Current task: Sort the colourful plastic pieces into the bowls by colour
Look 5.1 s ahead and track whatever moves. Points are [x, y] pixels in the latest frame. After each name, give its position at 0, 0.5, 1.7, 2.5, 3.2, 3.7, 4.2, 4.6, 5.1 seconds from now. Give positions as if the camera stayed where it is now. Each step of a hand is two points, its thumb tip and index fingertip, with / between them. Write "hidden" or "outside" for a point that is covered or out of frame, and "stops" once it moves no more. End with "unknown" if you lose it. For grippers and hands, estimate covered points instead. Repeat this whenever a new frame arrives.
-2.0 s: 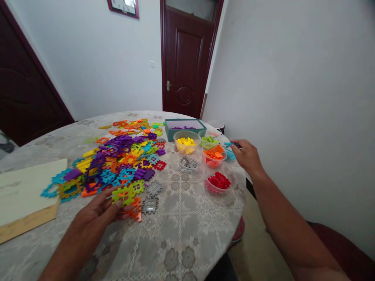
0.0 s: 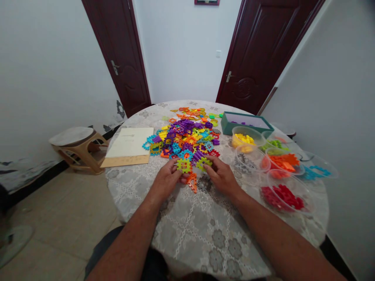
lime green square pieces: [186, 165] [194, 173] [184, 165] [181, 164] [181, 165] [190, 169] [197, 175] [249, 153] [275, 145]
grey square piece: [205, 184] [205, 184] [205, 184] [203, 185] [245, 152] [251, 160] [251, 160] hidden hidden
left hand: [185, 170]/[185, 160] [195, 179]/[196, 167] [184, 171]/[181, 158] [182, 170]/[179, 157] [183, 169]/[177, 157] [190, 173]/[186, 159] [200, 183]/[199, 169] [175, 160]/[173, 159] unknown
right hand: [205, 166]/[203, 159] [199, 174]/[196, 164] [232, 155]/[228, 150] [202, 194]/[199, 180] [250, 154]/[245, 149] [207, 172]/[200, 166] [201, 175]/[200, 171] [258, 152]/[252, 148] [297, 132]/[287, 129]

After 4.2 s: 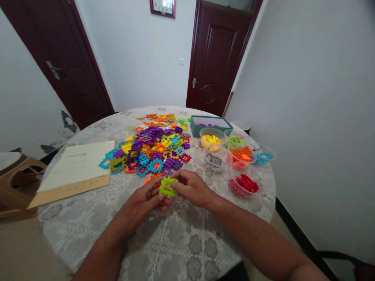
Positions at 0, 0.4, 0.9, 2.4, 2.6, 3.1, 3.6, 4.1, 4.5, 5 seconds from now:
lime green square pieces: [168, 187] [213, 154] [233, 142] stops
flat orange toothed pieces: [160, 193] [160, 193] [160, 193] [167, 190] [169, 188] [162, 187] [164, 190] [166, 188] [166, 188] [170, 185]
left hand: [168, 196]/[169, 180] [139, 177]/[138, 175] unknown
right hand: [170, 186]/[169, 182] [218, 152]/[214, 149] [245, 130]/[239, 128] [174, 189]/[168, 190] [178, 181]/[169, 191] [173, 186]/[173, 175] [168, 197]/[165, 179] [170, 188]/[168, 185] [167, 190]/[168, 184] [172, 185]/[171, 180]

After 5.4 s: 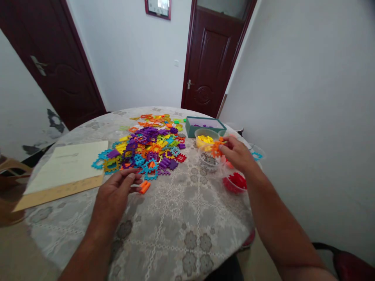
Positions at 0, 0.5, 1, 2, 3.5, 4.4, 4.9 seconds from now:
flat orange toothed pieces: [218, 148] [232, 155] stops
small orange ridged piece: [145, 187] [145, 187] [145, 187] [235, 148] hidden hidden hidden
left hand: [136, 174]/[137, 172] [129, 174]/[129, 172] [136, 188]/[136, 179] [150, 187]/[151, 176] [147, 190]/[144, 174] [160, 205]/[165, 184] [153, 195]/[159, 184]
right hand: [220, 147]/[219, 142] [235, 141]/[234, 138] [181, 183]/[174, 181] [234, 151]/[228, 148] [164, 161]/[168, 152] [184, 178]/[177, 175] [183, 197]/[174, 189]

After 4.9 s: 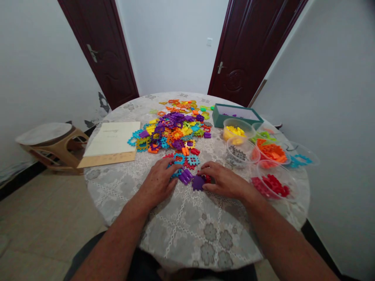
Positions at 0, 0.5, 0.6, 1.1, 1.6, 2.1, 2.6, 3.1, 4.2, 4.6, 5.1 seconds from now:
purple square piece: [199, 183] [199, 176] [201, 173] [191, 178] [206, 165] [206, 164] [199, 182] [212, 192] hidden hidden hidden
stack of blue square pieces: [176, 172] hidden hidden hidden [171, 173] [173, 167] [179, 177] [175, 175] [176, 178] [179, 176] [180, 180]
left hand: [175, 178]/[182, 168] [182, 183]/[189, 167] [184, 184]/[189, 170] [189, 185]/[191, 171] [170, 177]/[172, 167] [168, 174]/[174, 166] [162, 172]/[172, 161] [166, 171]/[171, 166] [172, 172]/[178, 168] [175, 173]/[179, 168] [180, 178]/[186, 170]
right hand: [204, 186]/[197, 177] [204, 175]/[202, 175] [205, 171]/[203, 171] [194, 177]/[196, 175] [207, 164]/[205, 161] [205, 162]/[202, 158] [201, 187]/[193, 180] [214, 199]/[205, 191] [212, 143]/[207, 143] [216, 130]/[214, 131] [206, 179]/[201, 171]

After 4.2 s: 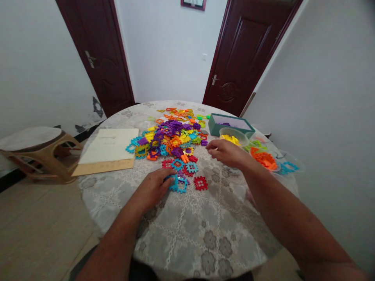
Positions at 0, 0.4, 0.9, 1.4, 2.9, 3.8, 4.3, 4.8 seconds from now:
red square grid piece: [200, 183] [200, 183] [201, 181] [205, 192] [259, 176] stops
stack of blue square pieces: [178, 183] [180, 182] [181, 186] [180, 187] [187, 191] [191, 187] [187, 187] [184, 190]
left hand: [174, 178]/[178, 174] [176, 179]/[179, 174] [181, 184]/[186, 176] [179, 187]/[180, 176] [188, 187]/[188, 183] [193, 183]/[188, 184] [186, 174]/[183, 181] [188, 173]/[184, 182]
right hand: [211, 150]/[207, 150] [214, 138]/[213, 138] [206, 184]/[201, 177] [208, 194]/[203, 186] [192, 201]/[188, 179] [193, 184]/[188, 177] [192, 186]/[186, 177] [189, 191]/[185, 181]

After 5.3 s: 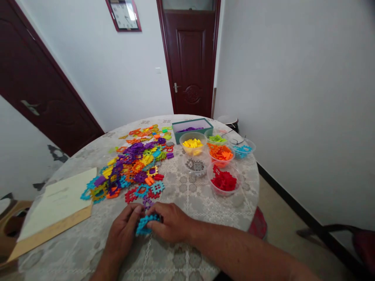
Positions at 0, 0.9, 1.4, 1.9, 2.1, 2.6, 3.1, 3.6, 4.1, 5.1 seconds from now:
stack of blue square pieces: [146, 224] [191, 189] [243, 141] [240, 152] stops
blue square frame piece: [142, 190] [142, 190] [142, 190] [142, 190] [142, 190] [142, 190] [144, 192] [145, 194] [143, 191] [153, 189]
light blue grid piece: [157, 187] [157, 187] [157, 187] [157, 187] [157, 187] [157, 190] [158, 193] [161, 187] [163, 182] [159, 183]
left hand: [141, 208]/[143, 213] [141, 209]/[143, 222] unknown
right hand: [148, 228]/[145, 220] [191, 195]/[190, 189] [245, 141]/[245, 139] [230, 173]/[225, 170] [197, 212]/[187, 214] [163, 193]/[159, 190] [162, 193]/[154, 187] [163, 187]/[164, 185] [164, 183]/[162, 178] [162, 184]/[158, 181]

